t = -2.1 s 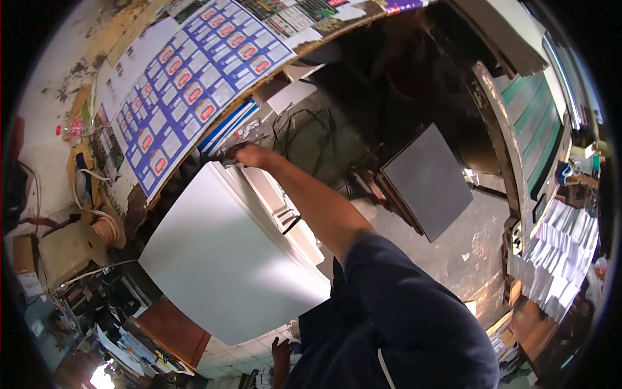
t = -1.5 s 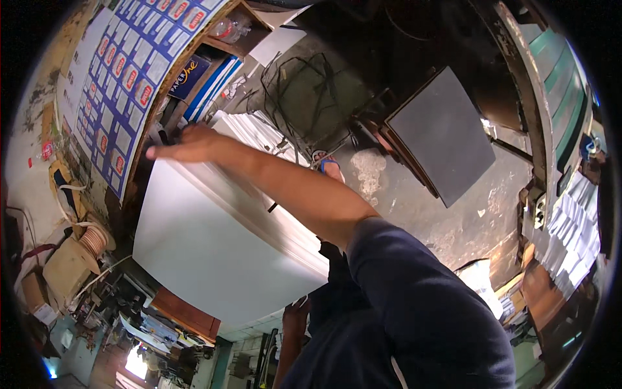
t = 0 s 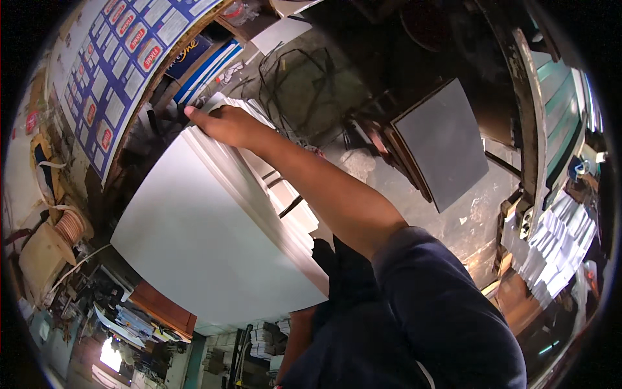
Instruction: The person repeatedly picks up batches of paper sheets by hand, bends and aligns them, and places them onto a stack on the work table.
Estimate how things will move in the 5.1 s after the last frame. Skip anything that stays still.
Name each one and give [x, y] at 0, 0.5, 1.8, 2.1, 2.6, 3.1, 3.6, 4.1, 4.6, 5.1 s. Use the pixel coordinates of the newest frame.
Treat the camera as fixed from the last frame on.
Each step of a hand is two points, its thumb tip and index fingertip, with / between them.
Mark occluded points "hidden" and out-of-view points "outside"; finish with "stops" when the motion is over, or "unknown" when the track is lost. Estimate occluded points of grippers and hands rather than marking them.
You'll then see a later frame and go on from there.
thick stack of white sheets: [209, 238] [203, 253] [220, 246] [233, 241] [219, 229] [216, 238] [214, 248] [212, 252] [203, 289] [235, 332]
batch of white and beige sheets: hidden hidden hidden hidden hidden hidden hidden hidden [203, 296] [171, 311]
left hand: [288, 279]/[298, 266] [275, 299]/[286, 287] [257, 323]/[262, 297] [235, 319]/[242, 301] [195, 291]/[207, 276] [225, 311]/[219, 308] [219, 304]/[213, 303] [218, 304]/[206, 303] [246, 327]/[235, 329] [178, 321]/[172, 312]
right hand: [188, 109]/[213, 130] [185, 117]/[207, 143] [247, 223]/[263, 193] [334, 243]/[332, 226] [327, 264]/[319, 247] [337, 265]/[345, 252] [319, 261]/[333, 247] [318, 259]/[328, 243] [311, 294]/[327, 271] [190, 320]/[207, 303]

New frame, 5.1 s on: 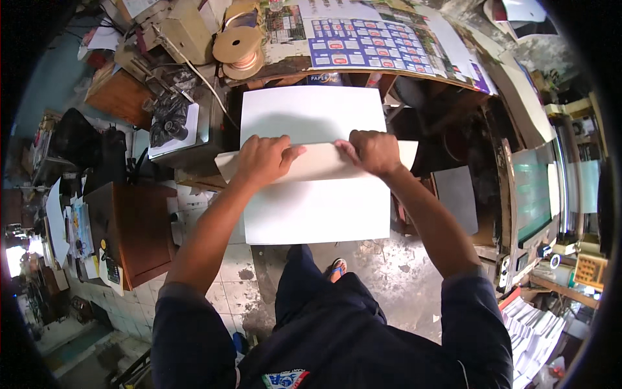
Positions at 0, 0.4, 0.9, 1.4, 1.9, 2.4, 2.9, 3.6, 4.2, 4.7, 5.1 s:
batch of white and beige sheets: [315, 136] [313, 143] [313, 149] [307, 120] [301, 168] [310, 165] [306, 168] [303, 144] [308, 179] stops
left hand: [302, 151]/[284, 152] [305, 178]/[288, 186] [308, 199]/[293, 205] [305, 141]/[277, 155] [290, 105]/[271, 118] [241, 106]/[241, 117] [251, 123]/[254, 123] [255, 130]/[256, 109] [251, 242]/[235, 215] [237, 251]/[235, 241] [243, 247]/[231, 244]
right hand: [340, 143]/[358, 147] [335, 178]/[353, 181] [336, 200]/[353, 200] [349, 138]/[374, 146] [313, 102]/[332, 118] [385, 121]/[381, 123] [368, 124]/[365, 126] [359, 137]/[359, 111] [378, 230]/[387, 210] [376, 251]/[378, 240] [385, 236]/[384, 232]

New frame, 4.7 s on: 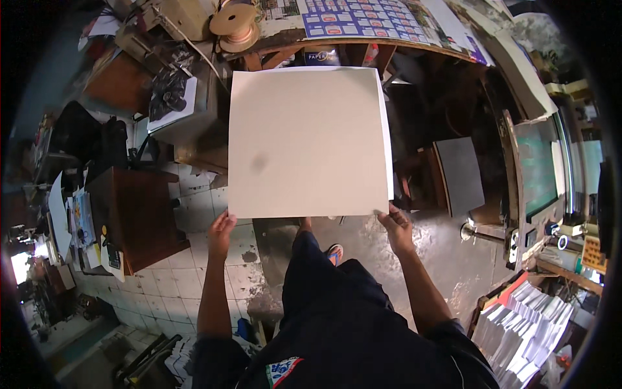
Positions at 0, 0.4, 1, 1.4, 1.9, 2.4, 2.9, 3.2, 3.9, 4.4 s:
batch of white and beige sheets: [307, 142] [305, 146] [312, 137] [307, 127] [306, 129] [308, 144] [326, 170] [330, 169] [462, 5] outside
left hand: [235, 219]/[234, 210] [241, 213]/[229, 212] [304, 198]/[304, 186] [305, 195]/[293, 186] [307, 204]/[294, 194] [255, 231]/[235, 211] [248, 221]/[250, 228] [223, 212]/[235, 210] outside outside
right hand: [381, 217]/[383, 205] [390, 200]/[388, 197] [325, 202]/[334, 181] [323, 194]/[332, 184] [329, 200]/[334, 190] [383, 214]/[392, 202] [394, 234]/[388, 231] [411, 196]/[401, 211] [532, 76]/[514, 77] [521, 42]/[508, 36]

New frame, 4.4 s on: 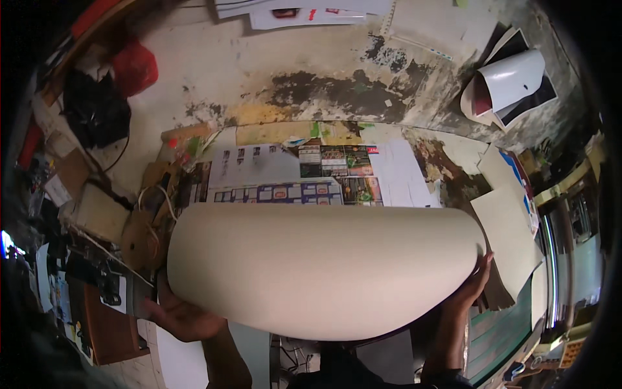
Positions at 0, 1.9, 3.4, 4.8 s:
batch of white and beige sheets: [326, 267] [351, 170] stops
batch of white and beige sheets: hidden hidden [214, 359] [212, 342]
left hand: [153, 298]/[171, 254] [208, 377]/[185, 372] outside/[202, 383] [205, 381]/[195, 379]
right hand: [491, 257]/[474, 241] [340, 385]/[349, 381] outside/[281, 388] [218, 387]/outside

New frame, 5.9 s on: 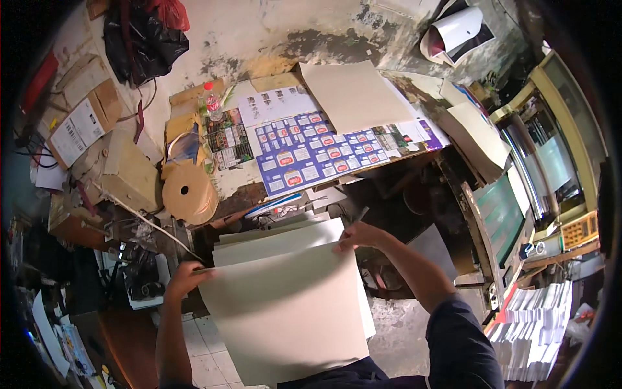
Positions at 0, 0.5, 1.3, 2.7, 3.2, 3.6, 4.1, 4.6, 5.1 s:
batch of white and beige sheets: [287, 313] [286, 299] [291, 307] [310, 328] [297, 301] [305, 319] [306, 298] [347, 293] [464, 140]
left hand: [215, 275]/[203, 278] [232, 268]/[228, 260] [234, 336]/[227, 333] [321, 363]/[319, 359] [316, 352]/[303, 354] [322, 368]/[304, 364] [267, 363]/[271, 369] [242, 380]/[263, 369] [430, 223]/[382, 197]
right hand: [339, 248]/[342, 246] [326, 255]/[321, 238] [358, 294]/[365, 285] [340, 357]/[345, 343] [330, 345]/[335, 335] [342, 359]/[344, 346] [382, 317]/[379, 311] [427, 252]/[412, 265] [494, 153]/[477, 157]

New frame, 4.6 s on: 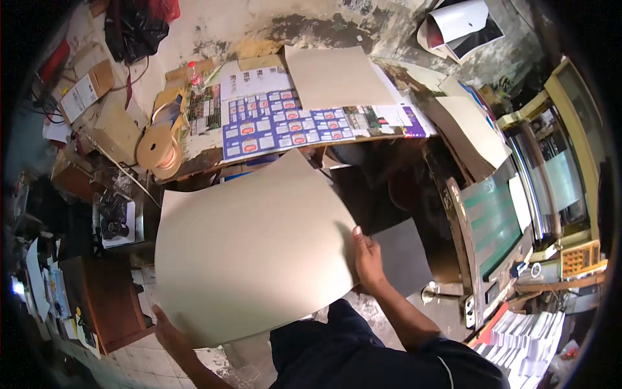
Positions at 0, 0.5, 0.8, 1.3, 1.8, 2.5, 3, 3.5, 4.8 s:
batch of white and beige sheets: [255, 253] [387, 98] [409, 87] [348, 57] [338, 85] [331, 78] [339, 97] [348, 153] [474, 138]
left hand: [150, 308]/[175, 309] [216, 136]/[224, 132] [298, 89]/[310, 96] [295, 76]/[297, 83] [312, 123]/[298, 100] [299, 107]/[275, 103] [339, 140]/[335, 152] [290, 185]/[288, 189] [448, 103]/[433, 108]
right hand: [358, 231]/[347, 246] [458, 133]/[438, 139] [476, 122]/[461, 124] [406, 78]/[400, 89] [390, 121]/[391, 100] [372, 94]/[375, 110] [368, 136]/[365, 145] [417, 161]/[393, 177] [499, 169]/[489, 184]

